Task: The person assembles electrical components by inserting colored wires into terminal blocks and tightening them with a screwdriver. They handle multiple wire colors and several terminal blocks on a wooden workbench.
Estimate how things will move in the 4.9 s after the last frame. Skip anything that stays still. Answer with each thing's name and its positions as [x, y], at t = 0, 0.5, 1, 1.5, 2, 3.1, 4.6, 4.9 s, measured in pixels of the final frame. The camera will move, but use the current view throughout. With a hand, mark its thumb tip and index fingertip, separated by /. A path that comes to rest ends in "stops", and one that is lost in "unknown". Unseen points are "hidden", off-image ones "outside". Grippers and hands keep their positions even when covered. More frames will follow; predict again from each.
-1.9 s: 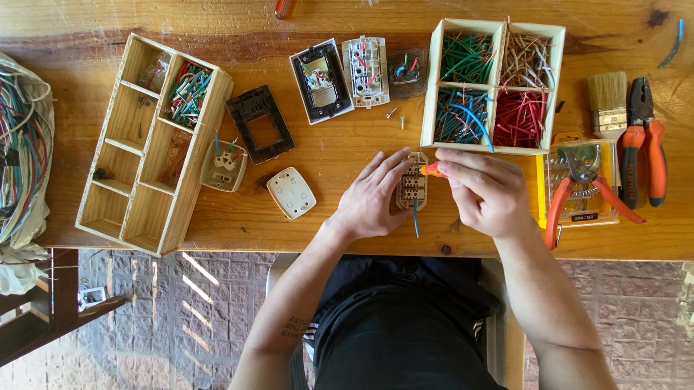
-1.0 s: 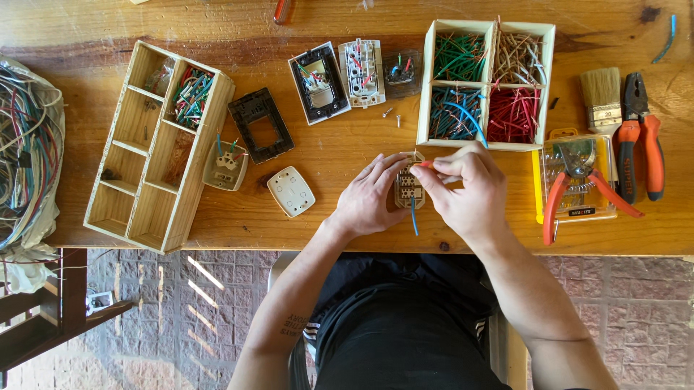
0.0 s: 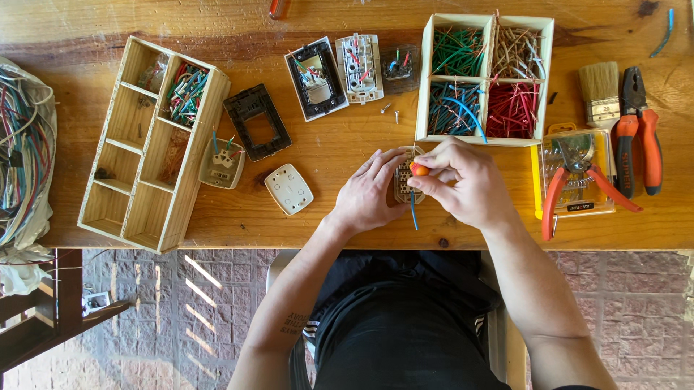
orange-red screwdriver: [420, 169] [434, 161] [433, 173] [434, 174] [430, 173] [429, 178] [422, 174] [419, 176]
right hand: [417, 179]/[422, 163] [435, 164]/[449, 155] [431, 174]/[446, 164] [431, 174]/[446, 163] [423, 183]/[416, 179] [438, 185]/[444, 177] [428, 177]/[422, 165] [424, 182]/[422, 171]

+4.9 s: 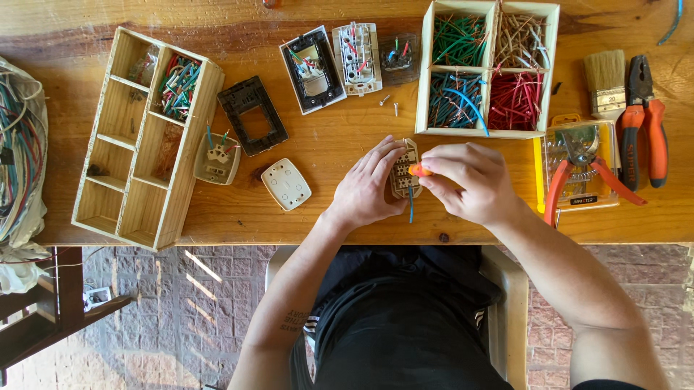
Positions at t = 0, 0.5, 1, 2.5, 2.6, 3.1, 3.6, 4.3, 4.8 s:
orange-red screwdriver: [419, 170] [421, 170] [421, 174] [425, 172] [423, 169] [417, 166] [437, 173] [427, 180] [418, 183]
right hand: [423, 176]/[421, 165] [425, 175]/[425, 166] [434, 171]/[422, 170] [429, 164]/[417, 174] [435, 166]/[414, 169] [426, 160]/[410, 162] [429, 173]/[443, 164] [424, 176]/[422, 174] [420, 186]/[414, 177]

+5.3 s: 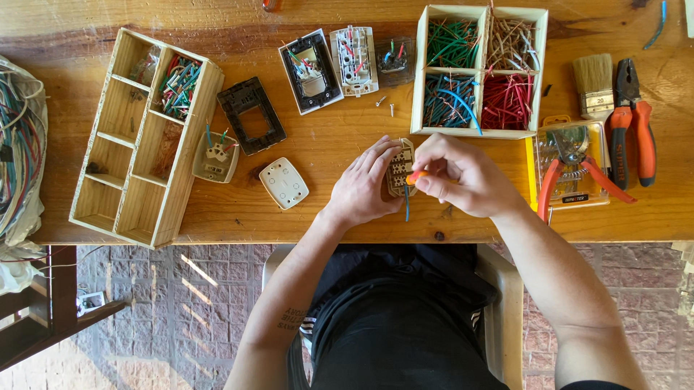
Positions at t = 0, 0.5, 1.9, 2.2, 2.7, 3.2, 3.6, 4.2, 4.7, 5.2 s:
beige terminal block: [400, 168] [401, 168] [400, 167] [400, 168] [406, 165] [404, 165] [405, 163] [407, 164] [408, 166] [415, 165]
orange-red screwdriver: [416, 178] [416, 178] [416, 181] [419, 178] [418, 178] [431, 174] [446, 167] [450, 172] [436, 173] [436, 173]
left hand: [399, 202]/[400, 147] [398, 202]/[399, 147] [398, 200]/[400, 147] [398, 201]/[400, 146] [398, 198]/[401, 143] [399, 198]/[400, 144] [398, 197]/[397, 142] [402, 200]/[398, 144] [402, 201]/[401, 145] [412, 193]/[408, 144]
right hand: [420, 185]/[413, 171] [419, 188]/[418, 168] [424, 182]/[411, 182] [417, 184]/[418, 169] [421, 180]/[423, 168] [413, 184]/[425, 171] [466, 178]/[464, 172] [456, 191]/[467, 182] [506, 136]/[502, 134] [533, 45]/[529, 47]

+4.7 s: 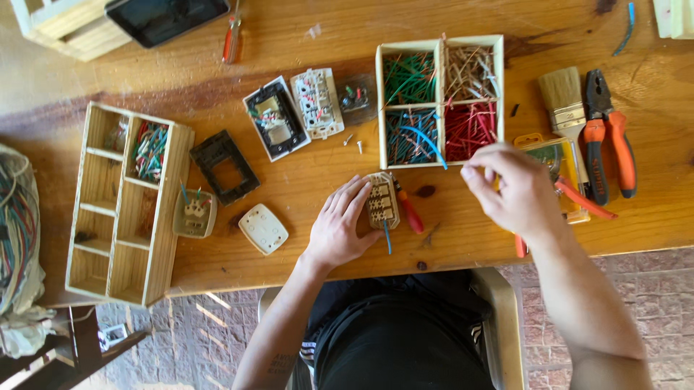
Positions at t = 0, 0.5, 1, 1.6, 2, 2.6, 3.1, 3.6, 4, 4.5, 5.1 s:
short blue wire: [388, 238] [388, 238] [388, 238] [388, 238] [388, 238] [388, 238] [388, 238] [397, 226] [411, 251] [420, 260] [427, 253]
short white wire: hidden hidden hidden [490, 38] [510, 115] [425, 241] hidden hidden hidden hidden hidden
left hand: [380, 235]/[370, 184] [387, 229]/[376, 183] [389, 228]/[375, 184] [390, 229]/[375, 184] [374, 223]/[359, 183] [398, 264]/[399, 264] [329, 236]/[330, 240] [385, 232]/[373, 187] [393, 229]/[372, 185] [393, 228]/[367, 190] [383, 219]/[365, 194]
right hand: [468, 171]/[465, 169] [487, 76]/[484, 76] [472, 70]/[485, 87] [486, 54]/[482, 62] [483, 144]/[482, 143] [406, 252]/[407, 250] [396, 247]/[398, 238] [393, 239]/[406, 232] [409, 268]/[420, 265] [422, 277]/[429, 279] [429, 272]/[435, 274]

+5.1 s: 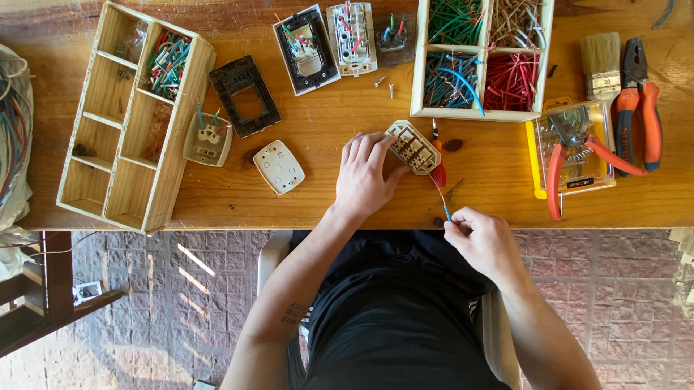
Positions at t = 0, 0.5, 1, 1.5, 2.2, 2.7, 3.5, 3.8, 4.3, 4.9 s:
short blue wire: [446, 209] [450, 207] [446, 210] [448, 210] [452, 210] [453, 208] [453, 205] [454, 202] [453, 202] [460, 197]
right hand: [447, 228]/[452, 231] [455, 218]/[463, 220] [451, 220]/[458, 222] [452, 220]/[460, 226] [466, 220]/[472, 224] [468, 219]/[473, 221] [466, 214]/[471, 217] [468, 209]/[472, 216] [467, 209]/[475, 217] [471, 205]/[479, 212]

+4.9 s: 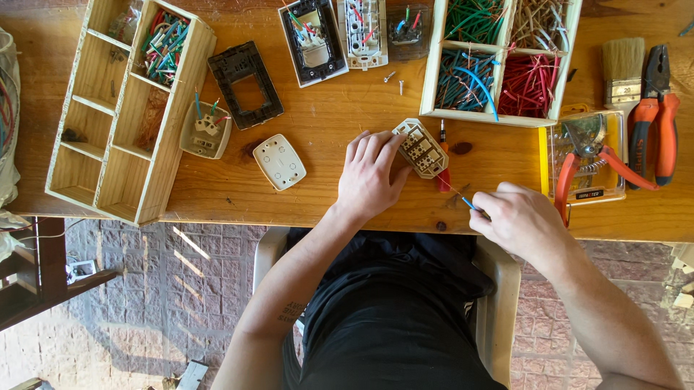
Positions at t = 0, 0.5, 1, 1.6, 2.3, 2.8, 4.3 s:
short blue wire: [466, 202] [458, 201] [468, 185] [464, 186] [464, 178] [461, 176] [466, 172]
right hand: [477, 211]/[485, 218] [464, 213]/[471, 219] [477, 194]/[475, 188] [472, 193]/[475, 192] [471, 181]/[473, 182] [468, 178]/[469, 180] [463, 171]/[468, 182]

